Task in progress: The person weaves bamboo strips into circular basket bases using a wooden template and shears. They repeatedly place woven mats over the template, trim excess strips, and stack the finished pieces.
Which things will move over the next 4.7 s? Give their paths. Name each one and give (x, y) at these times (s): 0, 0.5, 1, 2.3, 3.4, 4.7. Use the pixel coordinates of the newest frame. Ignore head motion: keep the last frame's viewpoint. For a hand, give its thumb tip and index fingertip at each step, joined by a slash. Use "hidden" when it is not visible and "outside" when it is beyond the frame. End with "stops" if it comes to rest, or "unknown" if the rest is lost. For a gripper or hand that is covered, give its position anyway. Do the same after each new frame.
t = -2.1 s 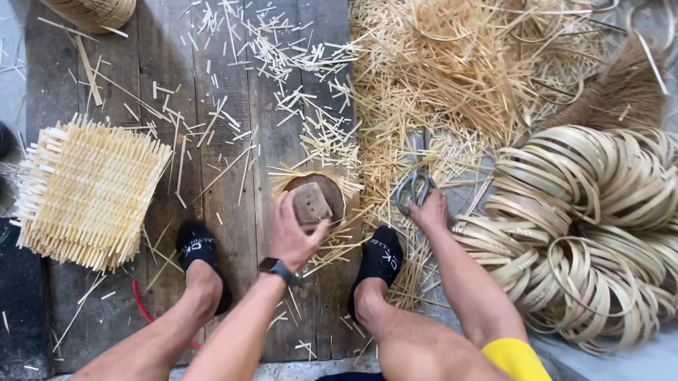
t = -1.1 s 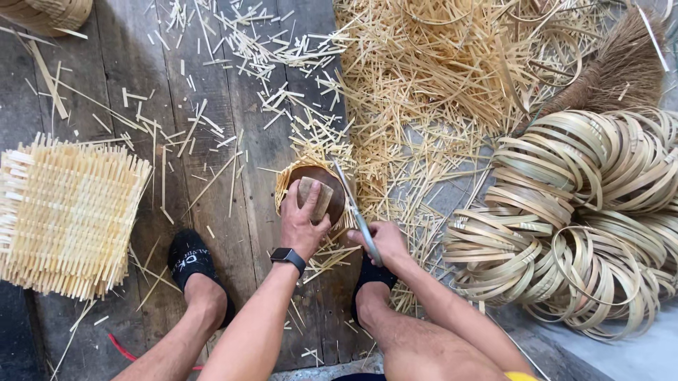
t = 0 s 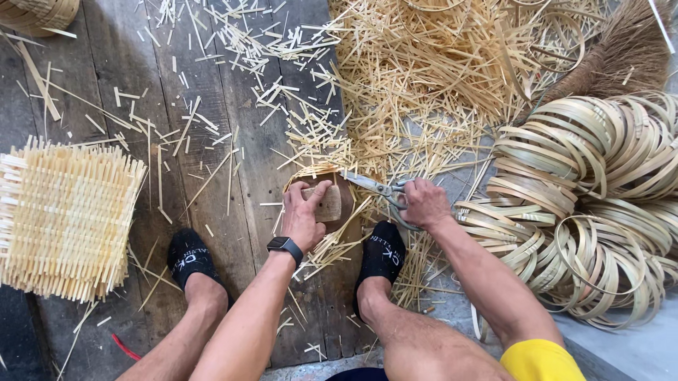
metal shears: (386, 192) (378, 184) (372, 180) (379, 189) (372, 184) (424, 159)
round woven bamboo basket base: (319, 184) (321, 183) (328, 187) (322, 184) (322, 184) (330, 193)
left hand: (315, 228)/(330, 186) (337, 221)/(305, 176) (321, 230)/(333, 180) (333, 228)/(310, 173) (330, 230)/(311, 179) (320, 182)/(314, 176)
right hand: (400, 196)/(409, 190) (388, 194)/(403, 185) (391, 195)/(399, 180) (389, 196)/(401, 188) (382, 195)/(401, 180) (372, 202)/(377, 188)

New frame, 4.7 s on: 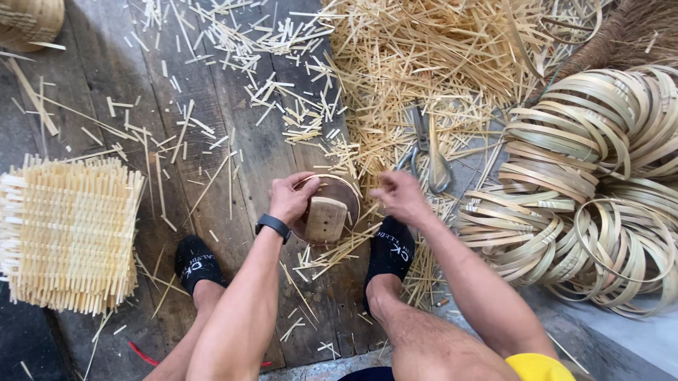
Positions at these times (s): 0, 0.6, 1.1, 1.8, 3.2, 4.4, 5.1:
round wooden template with block handle: (325, 212) (329, 209) (332, 209) (322, 194) (335, 205) (338, 207) (324, 207)
woven bamboo mat: (68, 231) (68, 231) (68, 231) (68, 231) (68, 231) (68, 231) (78, 216)
left hand: (318, 181)/(312, 174) (303, 178)/(292, 171) (302, 210)/(294, 209) (306, 213)/(307, 207) (314, 185)/(317, 184) (310, 198)/(304, 189) (140, 215)/(118, 204)
right hand: (373, 197)/(378, 182) (355, 201)/(366, 193) (359, 206)/(365, 206) (349, 211)/(349, 213) (330, 210)/(336, 207) (363, 197)/(350, 197) (360, 204)/(353, 208)

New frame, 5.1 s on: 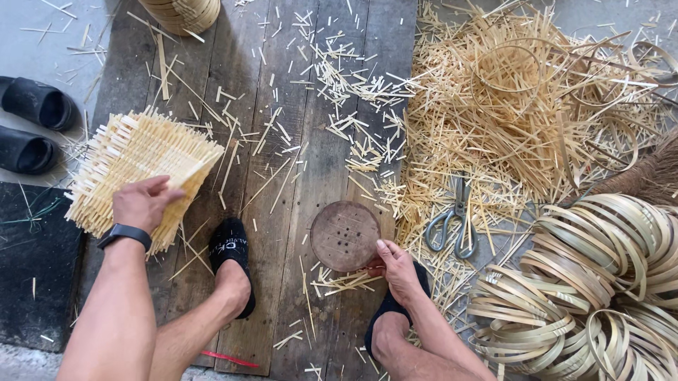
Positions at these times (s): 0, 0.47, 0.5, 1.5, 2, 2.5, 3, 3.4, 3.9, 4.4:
woven bamboo mat: (151, 171) (343, 231) stops
bamboo hoop: (627, 347) (627, 347) (627, 347) (658, 378) outside (399, 362) (372, 359) (342, 259) (338, 271) (337, 281)
left hand: (184, 190)/(168, 174) (338, 275)/(350, 261) (343, 282)/(353, 267) (284, 211)/(264, 197) (369, 211)/(374, 218) (362, 228)/(380, 255) (342, 209)/(351, 258) (291, 188)/(304, 199) (309, 195)/(305, 215) (317, 199)/(305, 218)
right hand: (380, 243)/(371, 245) (386, 233)/(380, 231) (382, 235)/(379, 231) (584, 320)/(607, 324) (477, 320)/(480, 318) (382, 270)/(394, 260) (363, 257)/(360, 247) (427, 217)/(400, 214) (403, 216)/(386, 237) (392, 212)/(405, 243)

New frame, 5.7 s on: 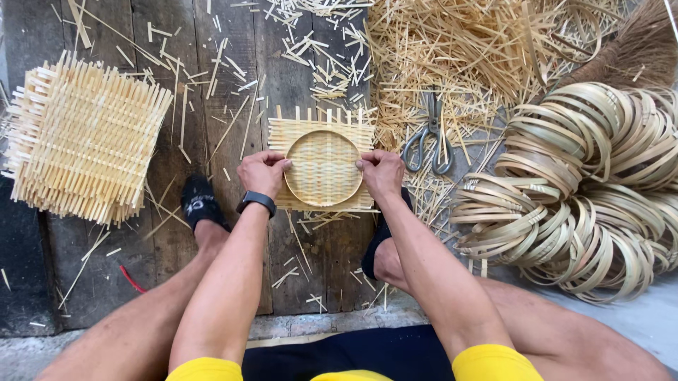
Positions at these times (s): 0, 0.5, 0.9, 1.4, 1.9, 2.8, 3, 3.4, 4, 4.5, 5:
metal shears: (431, 132) (431, 132) (431, 132) (431, 132) (431, 132) (431, 132) (431, 132) (431, 132) (451, 115) (388, 140) (386, 132)
round wooden template with block handle: hidden hidden hidden hidden hidden hidden hidden (317, 160) (330, 145) (333, 151) (339, 153)
woven bamboo mat: (322, 163) (322, 163) (322, 163) (322, 163) (333, 144) (317, 167) (335, 140) (321, 154) (331, 136) (331, 140) (336, 141)
bamboo hoop: (323, 168) (324, 169) (326, 168) (321, 171) (326, 161) (317, 170) (331, 146) (317, 160) (330, 143) (332, 149) (337, 150)
left hand: (288, 162)/(281, 157) (290, 163)/(284, 158) (292, 163)/(286, 157) (287, 149)/(284, 143) (314, 134)/(316, 133) (318, 130)/(310, 130) (328, 159)/(319, 143) (314, 198)/(313, 188) (344, 163)/(338, 117) (347, 170)/(315, 127) (339, 176)/(334, 121)
right hand: (360, 162)/(364, 157) (361, 163)/(364, 157) (361, 162)/(364, 158) (352, 156)/(361, 148) (300, 193)/(301, 156) (337, 109)/(337, 120) (428, 110)/(437, 113) (418, 165)/(426, 164) (436, 151)/(431, 149) (386, 169)/(409, 160) (392, 152)/(410, 144)

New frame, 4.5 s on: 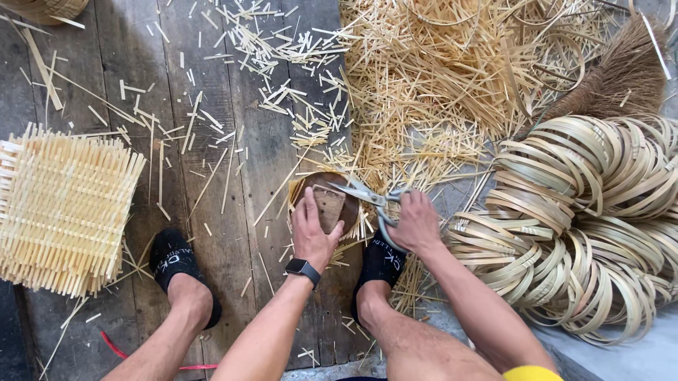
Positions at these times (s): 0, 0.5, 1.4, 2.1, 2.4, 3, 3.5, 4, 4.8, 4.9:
metal shears: (377, 201) (374, 191) (369, 187) (374, 188) (382, 194) (367, 191) (367, 190) (363, 188) (400, 167) (418, 165)
round wooden template with block handle: (325, 205) (331, 209) (326, 208) (322, 210) (325, 211) (322, 214) (323, 214) (326, 217) (321, 215) (320, 221)
woven bamboo mat: (322, 195) (327, 196) (322, 199) (317, 200) (320, 199) (320, 199) (321, 203) (324, 206) (321, 208) (320, 211)
bamboo hoop: (324, 203) (329, 206) (324, 206) (320, 208) (323, 209) (320, 209) (321, 211) (324, 214) (321, 214) (320, 218)
left hand: (340, 224)/(303, 187) (332, 232)/(322, 182) (337, 234)/(313, 182) (341, 230)/(307, 186) (327, 240)/(323, 187) (348, 233)/(331, 195) (331, 242)/(337, 204) (329, 245)/(334, 195) (329, 224)/(309, 182) (317, 199)/(298, 180)
right hand: (381, 217)/(404, 205) (387, 198)/(405, 189) (390, 196)/(401, 189) (382, 201)/(403, 185) (393, 199)/(410, 191) (384, 201)/(397, 189) (386, 197)/(399, 186) (383, 199)/(399, 187) (405, 187)/(424, 182) (407, 190)/(439, 177)

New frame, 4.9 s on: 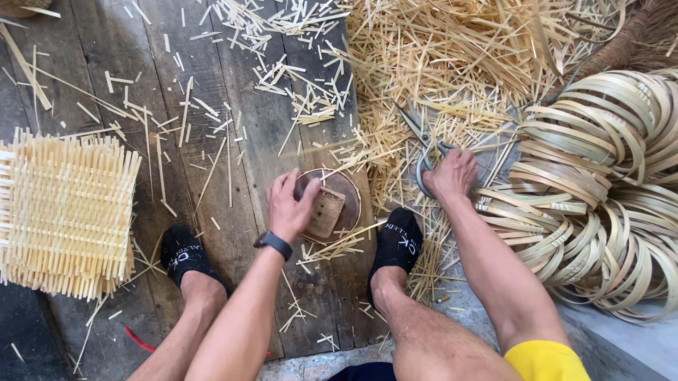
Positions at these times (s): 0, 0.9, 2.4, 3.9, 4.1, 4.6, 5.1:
round wooden template with block handle: (326, 207) (338, 207) (337, 200) (363, 217) (342, 207) (314, 205) (306, 215)
woven bamboo mat: (326, 198) (337, 196) (320, 192) outside hidden hidden hidden
bamboo hoop: (326, 205) (337, 205) (322, 194) outside hidden hidden hidden
woven bamboo mat: (64, 212) (64, 212) (64, 212) (64, 212) (64, 212) (41, 214) (200, 194)
left hand: (321, 186)/(301, 167) (301, 193)/(297, 191) (309, 214)/(303, 200) (331, 184)/(334, 199) (325, 193)/(328, 193) (149, 209)/(111, 200) (260, 219)/(269, 202)
right hand: (417, 171)/(450, 155) (365, 205)/(379, 203) (357, 209)/(374, 181) (386, 217)/(376, 191) (379, 193)/(356, 188) (360, 203)/(356, 207) (380, 179)/(358, 182)

